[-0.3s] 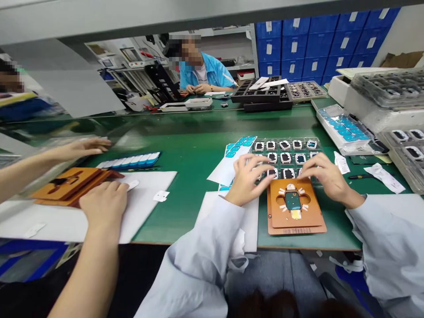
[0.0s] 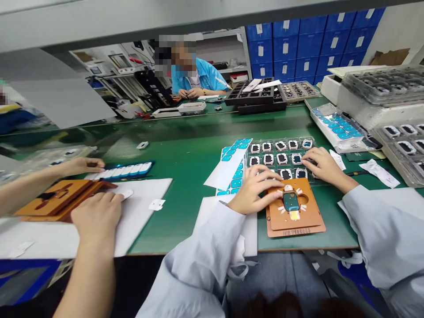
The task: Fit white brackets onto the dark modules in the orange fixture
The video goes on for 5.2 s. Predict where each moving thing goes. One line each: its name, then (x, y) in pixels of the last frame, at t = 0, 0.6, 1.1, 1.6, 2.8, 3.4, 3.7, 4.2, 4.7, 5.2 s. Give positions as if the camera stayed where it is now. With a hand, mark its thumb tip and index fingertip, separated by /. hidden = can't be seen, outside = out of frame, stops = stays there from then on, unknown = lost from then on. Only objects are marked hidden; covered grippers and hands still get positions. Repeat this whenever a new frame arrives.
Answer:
dark green module: (290, 202) (287, 214) (286, 218) (282, 203) (282, 203) (281, 203) (282, 203) (287, 196) (293, 168) hidden
white bracket: (286, 174) (283, 175) (301, 163) (289, 184) (280, 195) (279, 199) (279, 200) (286, 194) (293, 168) hidden
white backing strip with blue stickers: (228, 164) (228, 164) (228, 164) (228, 164) (228, 164) (228, 164) (228, 164) (228, 164) (235, 153) (237, 155)
orange fixture: (294, 208) (289, 220) (288, 224) (286, 213) stops
left hand: (280, 191)/(283, 186) (285, 210)/(287, 191) (285, 208)/(287, 193) (281, 196)/(281, 186) (285, 213)/(279, 188) (286, 223)/(283, 193) (286, 222)/(282, 194) (287, 215)/(292, 181) (234, 158)/(228, 153) (233, 168)/(222, 156)
right hand: (303, 160)/(300, 162) (290, 186)/(281, 182) (306, 165)/(301, 163) (300, 198)/(296, 195) (292, 207)/(288, 198) (290, 210)/(287, 205) (290, 210)/(289, 207) (289, 209)/(287, 191) (298, 170)/(293, 165) (293, 174)/(293, 177)

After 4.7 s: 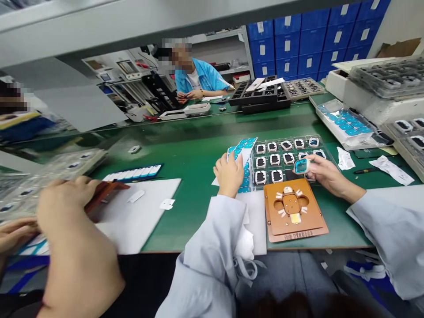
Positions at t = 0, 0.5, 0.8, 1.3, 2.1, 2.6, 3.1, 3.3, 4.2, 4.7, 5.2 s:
white backing strip with blue stickers: (241, 152) (243, 154) (255, 147) (277, 153) (272, 156) (248, 160) (247, 159) (240, 159) (236, 165) stops
white bracket: (260, 178) (260, 178) (260, 178) (260, 178) (260, 178) (260, 178) (260, 178) (260, 178) (266, 170) (285, 177) (300, 179)
left hand: (240, 158)/(234, 153) (239, 167)/(228, 155) (242, 162)/(238, 146) (254, 163)/(257, 152) (255, 165)/(254, 157) (244, 176)/(238, 174) (244, 175)/(233, 164) (256, 170)/(249, 161) (271, 176)/(266, 175) (281, 182)/(286, 175) (287, 192)/(289, 191)
right hand: (306, 168)/(300, 163) (300, 172)/(300, 175) (305, 168)/(302, 171) (306, 168)/(296, 166) (310, 172)/(294, 168) (306, 212)/(293, 216) (306, 219)/(294, 219) (306, 216)/(295, 216) (306, 175)/(302, 175) (303, 186)/(294, 185) (309, 187)/(303, 168)

